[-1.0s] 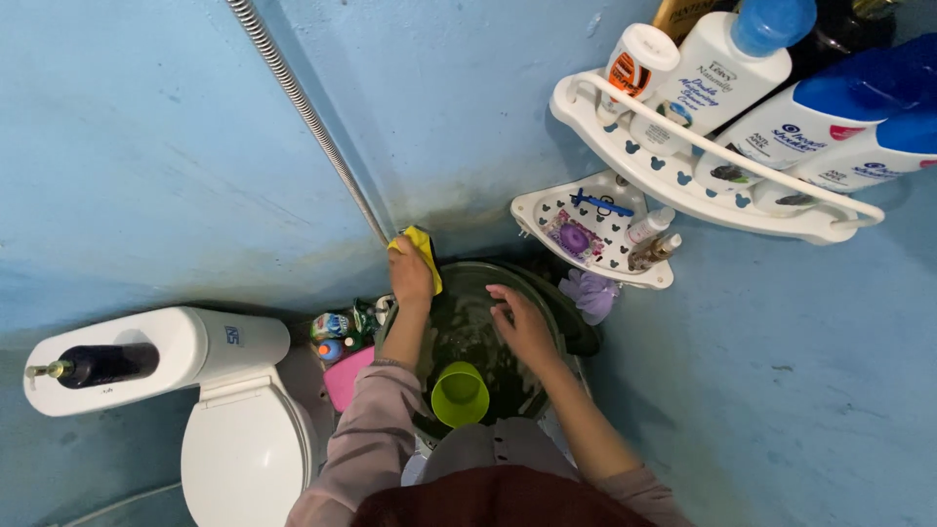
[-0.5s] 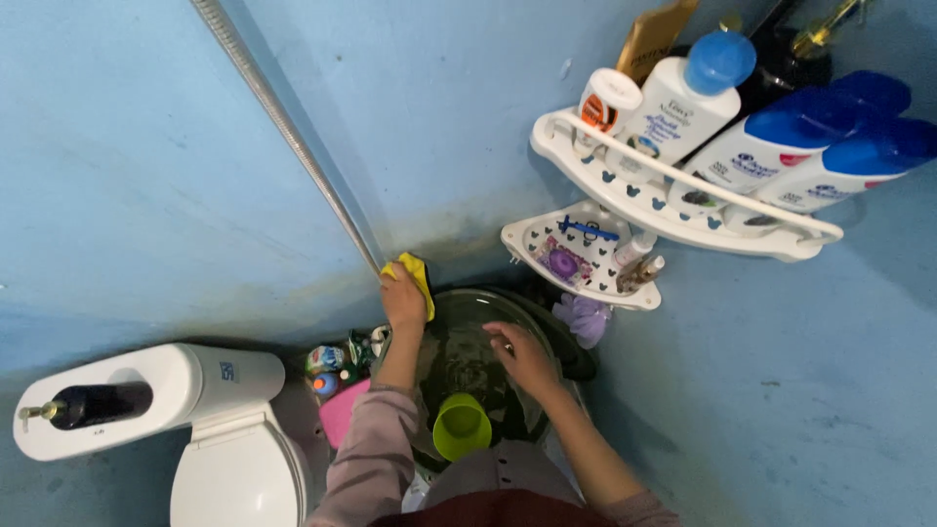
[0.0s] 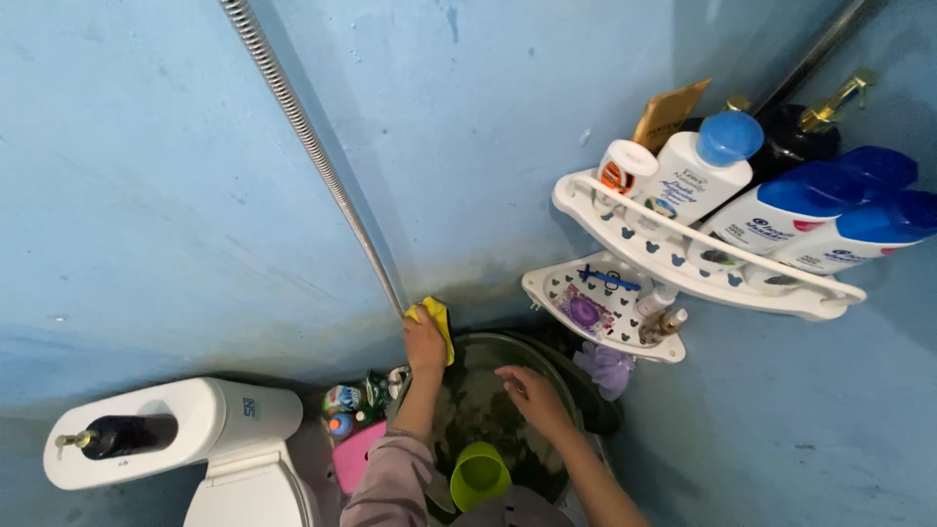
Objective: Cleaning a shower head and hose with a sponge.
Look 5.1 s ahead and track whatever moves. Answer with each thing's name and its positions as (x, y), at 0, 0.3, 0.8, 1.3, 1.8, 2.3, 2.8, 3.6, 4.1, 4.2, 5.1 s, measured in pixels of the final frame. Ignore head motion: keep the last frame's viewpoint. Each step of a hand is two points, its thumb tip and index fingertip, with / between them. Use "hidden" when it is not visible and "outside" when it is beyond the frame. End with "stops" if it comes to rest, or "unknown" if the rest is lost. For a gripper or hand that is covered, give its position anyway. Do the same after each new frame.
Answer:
yellow sponge: (435, 322) (434, 325) (431, 324) (425, 315) (423, 313) (454, 365) (474, 363) (460, 324) stops
left hand: (429, 320)/(421, 308) (435, 325)/(426, 310) (433, 329)/(422, 308) (430, 329)/(419, 303) (429, 324)/(419, 304) (442, 355)/(425, 343) (468, 371)/(464, 349) (400, 415)/(403, 401) (401, 416)/(405, 403) (401, 417)/(405, 403) (397, 427)/(399, 414)
right hand: (507, 385)/(498, 373) (506, 385)/(497, 372) (512, 392)/(503, 379) (523, 395)/(514, 381) (530, 400)/(520, 385) (515, 394)/(507, 378) (471, 382)/(474, 348) (453, 324)/(468, 315) (455, 322)/(463, 305) (454, 325)/(464, 305) (460, 347)/(455, 327)

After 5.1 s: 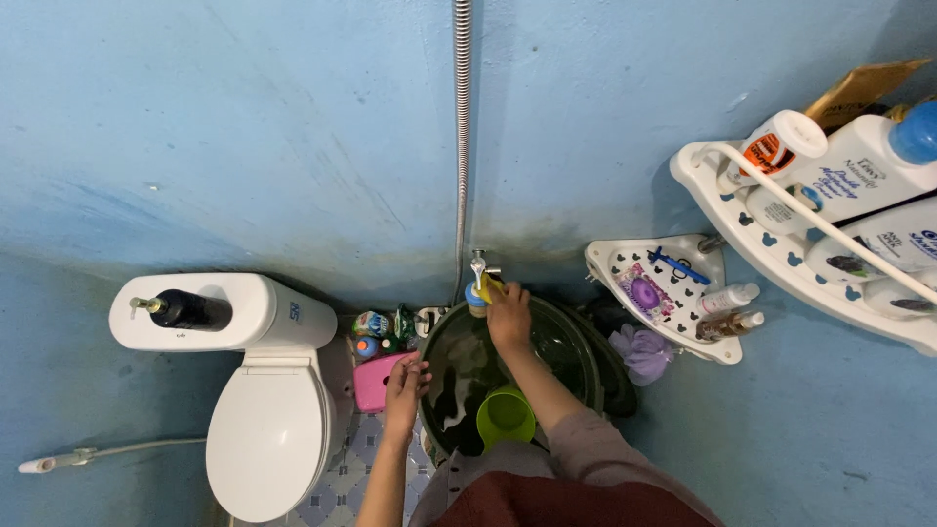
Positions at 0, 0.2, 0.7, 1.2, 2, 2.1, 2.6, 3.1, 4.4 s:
yellow sponge: (492, 290) (494, 286) (491, 295) (461, 290) (455, 304) (459, 298) (469, 299) (476, 306) (509, 296)
right hand: (491, 306)/(491, 284) (495, 300)/(496, 277) (492, 309)/(497, 292) (472, 300)/(470, 286) (468, 312)/(465, 300) (471, 306)/(467, 290) (482, 310)/(477, 290) (490, 321)/(483, 306) (508, 297)/(513, 279)

